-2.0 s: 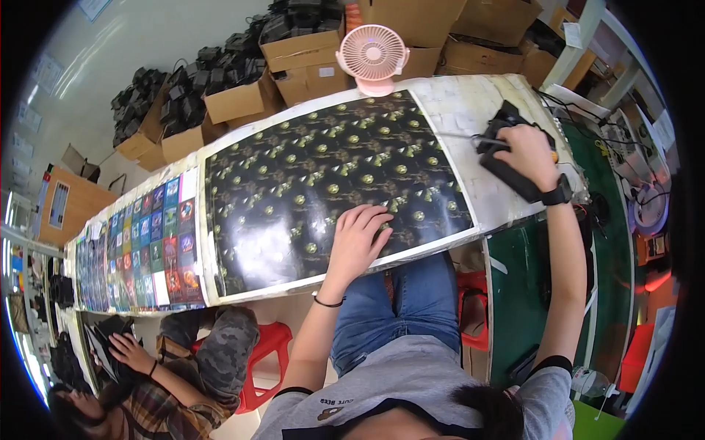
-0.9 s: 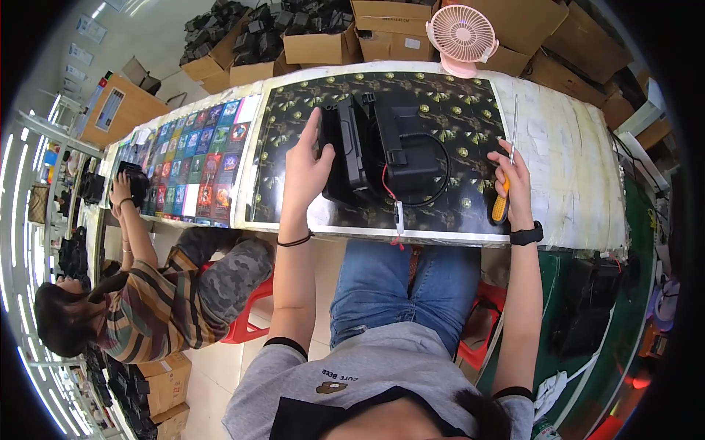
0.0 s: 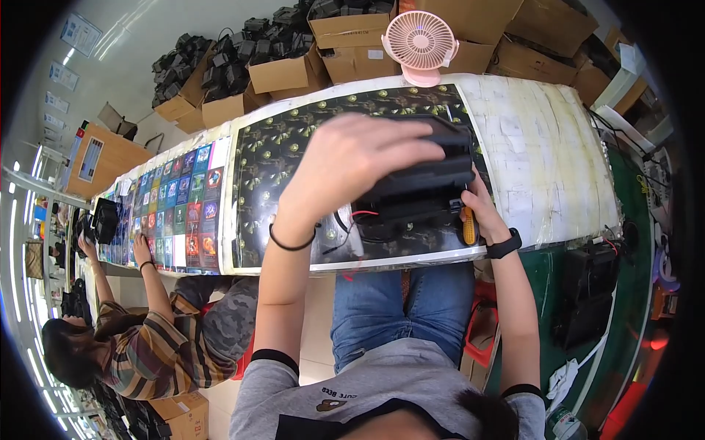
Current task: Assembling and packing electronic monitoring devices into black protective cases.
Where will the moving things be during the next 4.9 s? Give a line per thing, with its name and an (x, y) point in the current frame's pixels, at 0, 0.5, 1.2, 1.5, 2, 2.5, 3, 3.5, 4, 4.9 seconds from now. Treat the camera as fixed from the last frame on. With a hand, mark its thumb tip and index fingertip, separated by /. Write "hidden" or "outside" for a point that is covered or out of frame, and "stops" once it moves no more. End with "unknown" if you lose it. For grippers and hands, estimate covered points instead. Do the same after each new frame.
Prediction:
black hinged protective case: (416, 176) (402, 164) (393, 176) (394, 178) (390, 185) (388, 187) (390, 190) (388, 188) (401, 199) (402, 203)
yellow-handled screwdriver: (468, 214) (464, 196) (464, 199) (465, 206) (463, 215) (462, 217) (464, 215) (462, 217) (472, 201) (467, 213)
coiled black cable: hidden (416, 181) (269, 193) (276, 188) stops
white connector with red wires: (352, 236) (352, 236) (352, 236) (340, 245) (306, 239) (351, 209) (387, 220) stops
left hand: (396, 157)/(428, 150) (413, 193)/(402, 155) (253, 201)/(228, 191) (350, 270)/(339, 235) (317, 249)/(313, 236) (384, 251)/(371, 221) (409, 255)/(401, 224) (438, 262)/(429, 221) (424, 275)/(430, 272) (420, 289)/(415, 294)
right hand: (458, 189)/(456, 156) (452, 196)/(456, 146) (452, 205)/(455, 152) (449, 213)/(454, 159) (448, 223)/(454, 168) (448, 223)/(452, 170) (449, 225)/(453, 171) (447, 225)/(452, 173) (449, 202)/(460, 172) (448, 201)/(457, 170)

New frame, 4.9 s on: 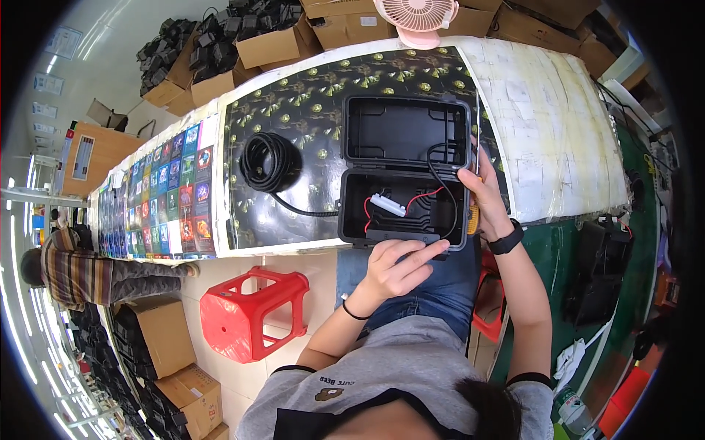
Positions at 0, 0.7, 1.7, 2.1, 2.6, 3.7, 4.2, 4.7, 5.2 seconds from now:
black hinged protective case: (405, 172) (418, 161) (421, 165) (422, 164) (407, 171) (408, 165) (408, 166) (411, 169) (400, 173)
yellow-handled screwdriver: (476, 181) (501, 167) (520, 170) (519, 171) (504, 177) (511, 166) (510, 169) (521, 164) (499, 172)
left hand: (427, 264)/(423, 269) (382, 227)/(331, 199) (388, 220)/(356, 205) (383, 219)/(367, 207) (378, 217)/(360, 197) (372, 192)/(349, 176) (361, 189)/(344, 184) (392, 219)/(360, 172) (391, 224)/(358, 193)
right hand: (455, 169)/(463, 136) (468, 172)/(501, 109) (487, 177)/(499, 134) (486, 174)/(498, 131) (468, 200)/(483, 159) (473, 184)/(486, 145) (473, 185)/(486, 147) (477, 162)/(497, 140) (468, 173)/(470, 167)

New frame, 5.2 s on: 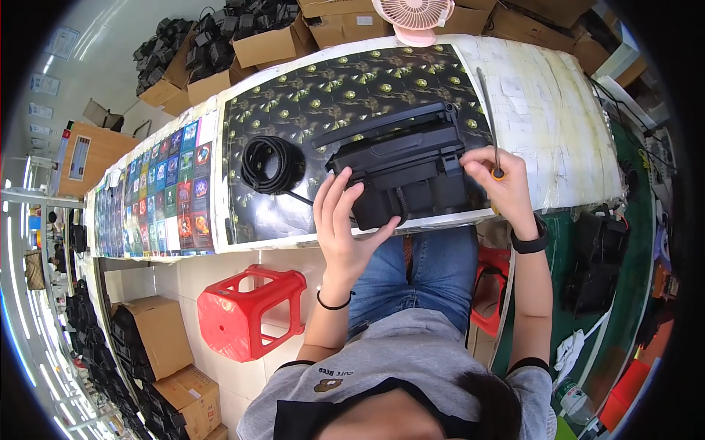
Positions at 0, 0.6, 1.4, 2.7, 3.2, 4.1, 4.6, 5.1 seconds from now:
black hinged protective case: (399, 165) (400, 168) (389, 150) (383, 149) (384, 148) (373, 136) (369, 139) (359, 134)
yellow-handled screwdriver: (496, 163) (488, 171) (457, 124) (451, 120) (449, 117) (445, 97) (449, 99) (438, 115)
left hand: (391, 215)/(358, 183) (391, 217)/(360, 189) (388, 198)/(362, 143) (385, 197)/(360, 153) (383, 195)/(364, 160) (464, 158)/(477, 126) (465, 159)/(478, 129) (416, 110)/(433, 109)
right hand: (465, 165)/(467, 159) (454, 181)/(454, 168) (426, 119)/(434, 111) (418, 116)/(424, 110) (415, 116)/(422, 111) (434, 128)/(428, 111) (436, 130)/(432, 111) (445, 127)/(444, 110)

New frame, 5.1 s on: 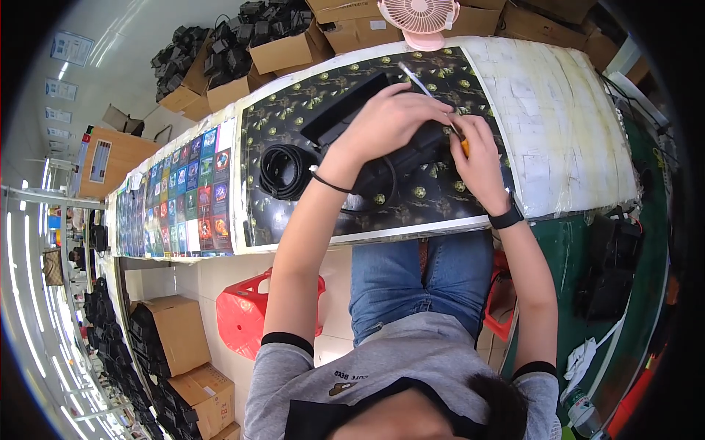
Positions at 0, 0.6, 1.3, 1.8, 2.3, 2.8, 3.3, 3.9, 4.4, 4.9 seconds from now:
black hinged protective case: (372, 141) (355, 130) (357, 136) (359, 138) (362, 140) (360, 143) (360, 143) (366, 135) (377, 141) (384, 139)
yellow-handled screwdriver: (449, 121) (432, 153) (422, 160) (422, 172) (426, 175) (437, 182) (416, 186) (413, 207) (454, 226) (513, 196)
left hand: (427, 116)/(443, 115) (364, 87)/(375, 77) (367, 104)/(378, 81) (365, 108)/(376, 90) (366, 114)/(380, 100) (363, 111)/(378, 97) (362, 112)/(377, 97) (366, 113)/(391, 98) (394, 124)/(417, 110) (385, 140)/(419, 109)
right hand: (457, 132)/(455, 116) (457, 173)/(443, 147) (451, 185)/(429, 152) (443, 190)/(426, 163) (436, 187)/(425, 187) (461, 202)/(444, 174) (442, 208)/(428, 179) (405, 198)/(386, 204) (459, 210)/(433, 197) (524, 171)/(517, 157)

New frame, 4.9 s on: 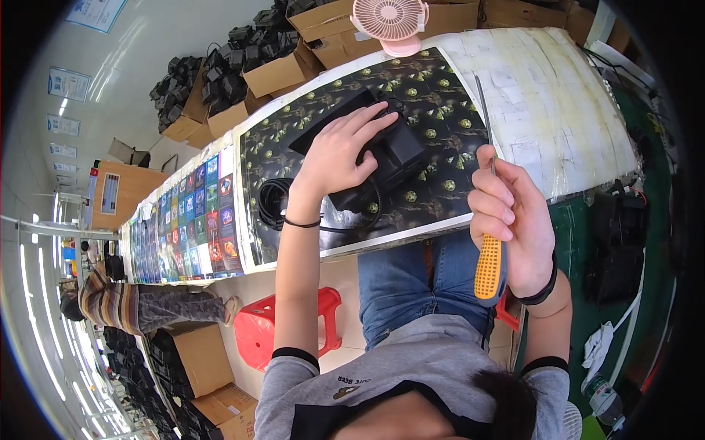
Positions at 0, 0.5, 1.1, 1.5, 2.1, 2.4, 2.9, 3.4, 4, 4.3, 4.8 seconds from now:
black hinged protective case: (366, 150) (368, 155) (369, 176) (370, 181) (362, 182) (367, 183) (365, 193) (338, 181) (235, 199) stops
yellow-handled screwdriver: (491, 187) (478, 136) (457, 142) (456, 148) (448, 145) (456, 149) (443, 152) (452, 159) (611, 152) (622, 153) (634, 154)
left hand: (368, 151)/(395, 116) (379, 160)/(397, 137) (387, 212)/(418, 199) (390, 223)/(418, 208) (373, 207)/(393, 200) (377, 218)/(386, 211) (434, 234)/(428, 204) (392, 222)/(394, 186) (306, 212)/(307, 193) (392, 191)/(396, 173) (384, 193)/(388, 175)
right hand: (501, 159)/(489, 147) (458, 127)/(453, 120) (428, 148)/(426, 138) (428, 151)/(437, 148) (422, 157)/(418, 141) (418, 167)/(427, 155) (411, 167)/(419, 164) (431, 159)/(424, 133) (620, 108)/(621, 88) (649, 135)/(648, 118) (619, 160)/(633, 158)

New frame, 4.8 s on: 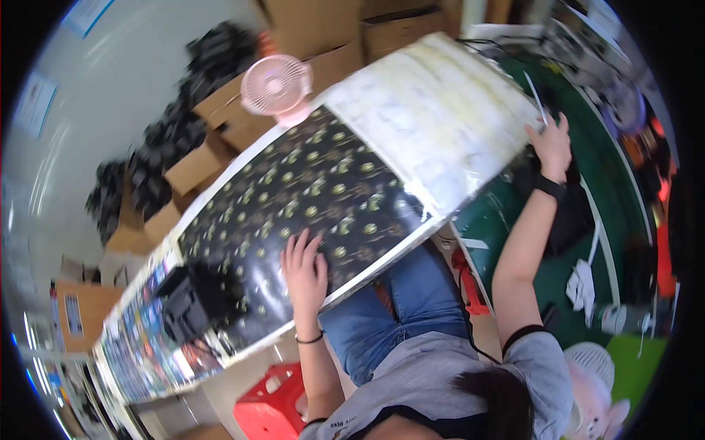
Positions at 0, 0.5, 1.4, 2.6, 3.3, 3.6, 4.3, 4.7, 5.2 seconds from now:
yellow-handled screwdriver: (542, 113) (540, 134) (372, 264) (382, 181) (378, 185) stops
black hinged protective case: (556, 198) (566, 200) (408, 198) (313, 223) (324, 227) stops
coiled black cable: (551, 100) (551, 100) (441, 130) (417, 157) stops
white connector with red wires: hidden hidden hidden hidden (322, 319) (340, 293) (272, 285) (347, 262) (349, 260)
right hand: (530, 127)/(543, 117) (535, 140)/(545, 128) (378, 260)/(348, 244) (362, 181)/(358, 175) (367, 201)/(353, 175) stops

